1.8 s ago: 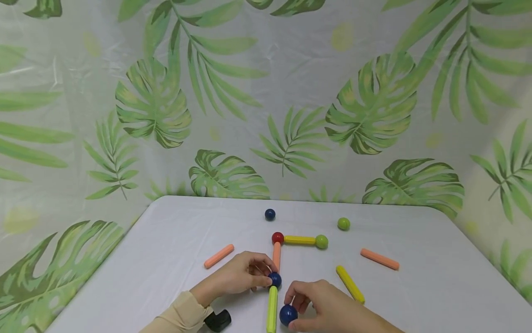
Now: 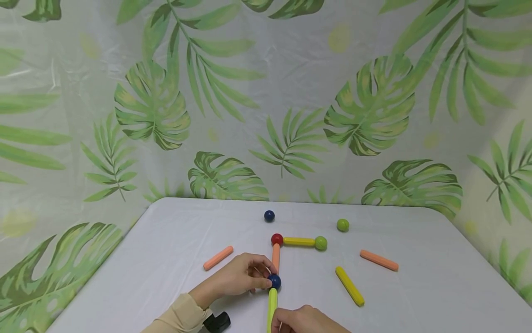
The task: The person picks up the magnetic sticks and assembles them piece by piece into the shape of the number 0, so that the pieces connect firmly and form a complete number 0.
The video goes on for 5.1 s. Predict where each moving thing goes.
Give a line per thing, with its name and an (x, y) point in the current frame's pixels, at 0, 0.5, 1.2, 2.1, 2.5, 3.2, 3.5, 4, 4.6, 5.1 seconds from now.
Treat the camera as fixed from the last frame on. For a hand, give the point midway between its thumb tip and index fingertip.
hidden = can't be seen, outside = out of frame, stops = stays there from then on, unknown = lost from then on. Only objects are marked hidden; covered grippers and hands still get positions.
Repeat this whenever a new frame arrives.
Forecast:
left hand: (278, 277) (278, 277) (271, 293) outside stops
right hand: outside outside (294, 299) (278, 242) (260, 238) (242, 244) (238, 246) (233, 249) (236, 253) (243, 251)

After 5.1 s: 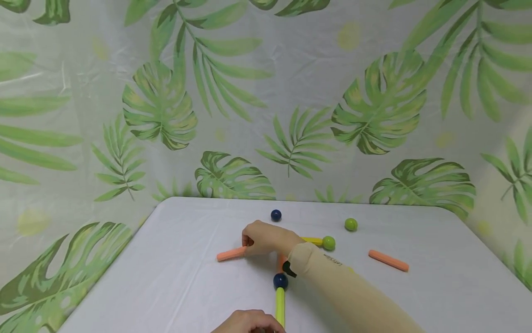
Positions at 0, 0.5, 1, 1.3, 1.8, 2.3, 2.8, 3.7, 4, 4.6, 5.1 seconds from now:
salmon orange magnetic stick: (234, 253) (260, 247) (293, 258) (314, 274) (331, 324) outside outside hidden hidden outside outside
right hand: (250, 250) (278, 246) (312, 258) (331, 274) (353, 321) outside outside outside (343, 330) (360, 245) (353, 221)

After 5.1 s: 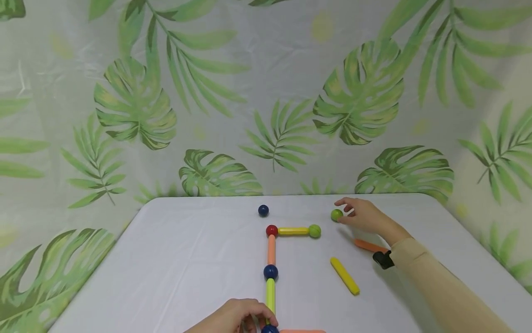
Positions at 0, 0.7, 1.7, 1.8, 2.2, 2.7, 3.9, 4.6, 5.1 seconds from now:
lime green magnetic ball: (337, 216) (336, 218) (341, 234) (341, 237) (342, 257) (347, 282) (344, 324) (340, 328) (338, 330)
right hand: (338, 213) (337, 218) (341, 236) (341, 238) (342, 257) (347, 282) (346, 320) (342, 324) (341, 325)

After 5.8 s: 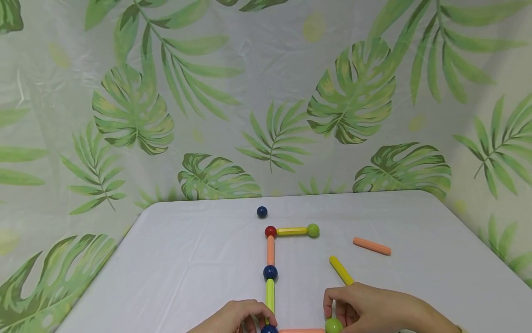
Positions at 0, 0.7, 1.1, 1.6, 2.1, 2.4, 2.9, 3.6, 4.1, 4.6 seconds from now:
yellow magnetic stick: (343, 273) (343, 273) (343, 273) (343, 273) (343, 273) (343, 273) (345, 276) (337, 277) (335, 282) (331, 287)
left hand: (273, 329) (274, 329) (276, 327) (303, 323) (318, 330) stops
right hand: (337, 324) (338, 324) (345, 298) (353, 268) (350, 264) (347, 266) (342, 270) (336, 271) (333, 275) (330, 279)

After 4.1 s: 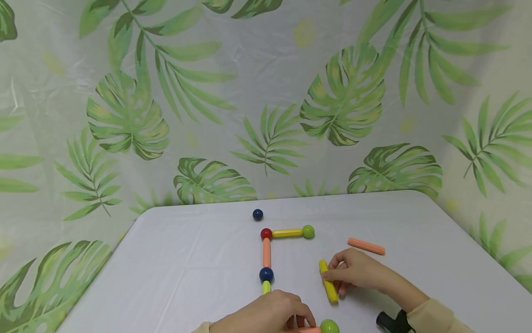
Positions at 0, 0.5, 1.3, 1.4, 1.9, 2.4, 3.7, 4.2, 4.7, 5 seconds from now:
yellow magnetic stick: (328, 281) (325, 286) (324, 290) (324, 290) (322, 293) stops
left hand: (312, 330) (314, 331) (314, 330) (314, 330) (314, 330) (312, 330) (327, 323) stops
right hand: (328, 275) (325, 279) (324, 283) (324, 282) (323, 284) (323, 287) (325, 245) (294, 219) (269, 210) (261, 212)

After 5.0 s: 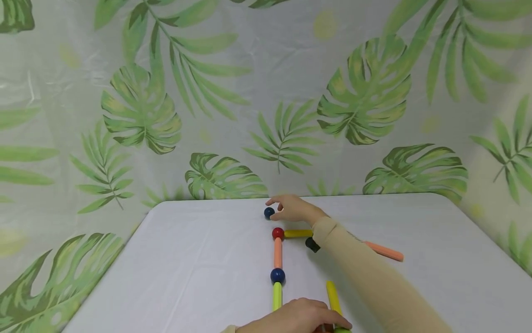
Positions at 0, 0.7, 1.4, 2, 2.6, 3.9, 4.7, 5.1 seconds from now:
dark blue magnetic ball: (269, 213) (269, 213) (277, 218) (293, 219) (318, 241) (331, 271) stops
left hand: outside outside outside outside outside outside (349, 329) (315, 269)
right hand: (272, 211) (270, 215) (277, 219) (293, 219) (317, 240) (330, 268) (334, 260) (358, 243)

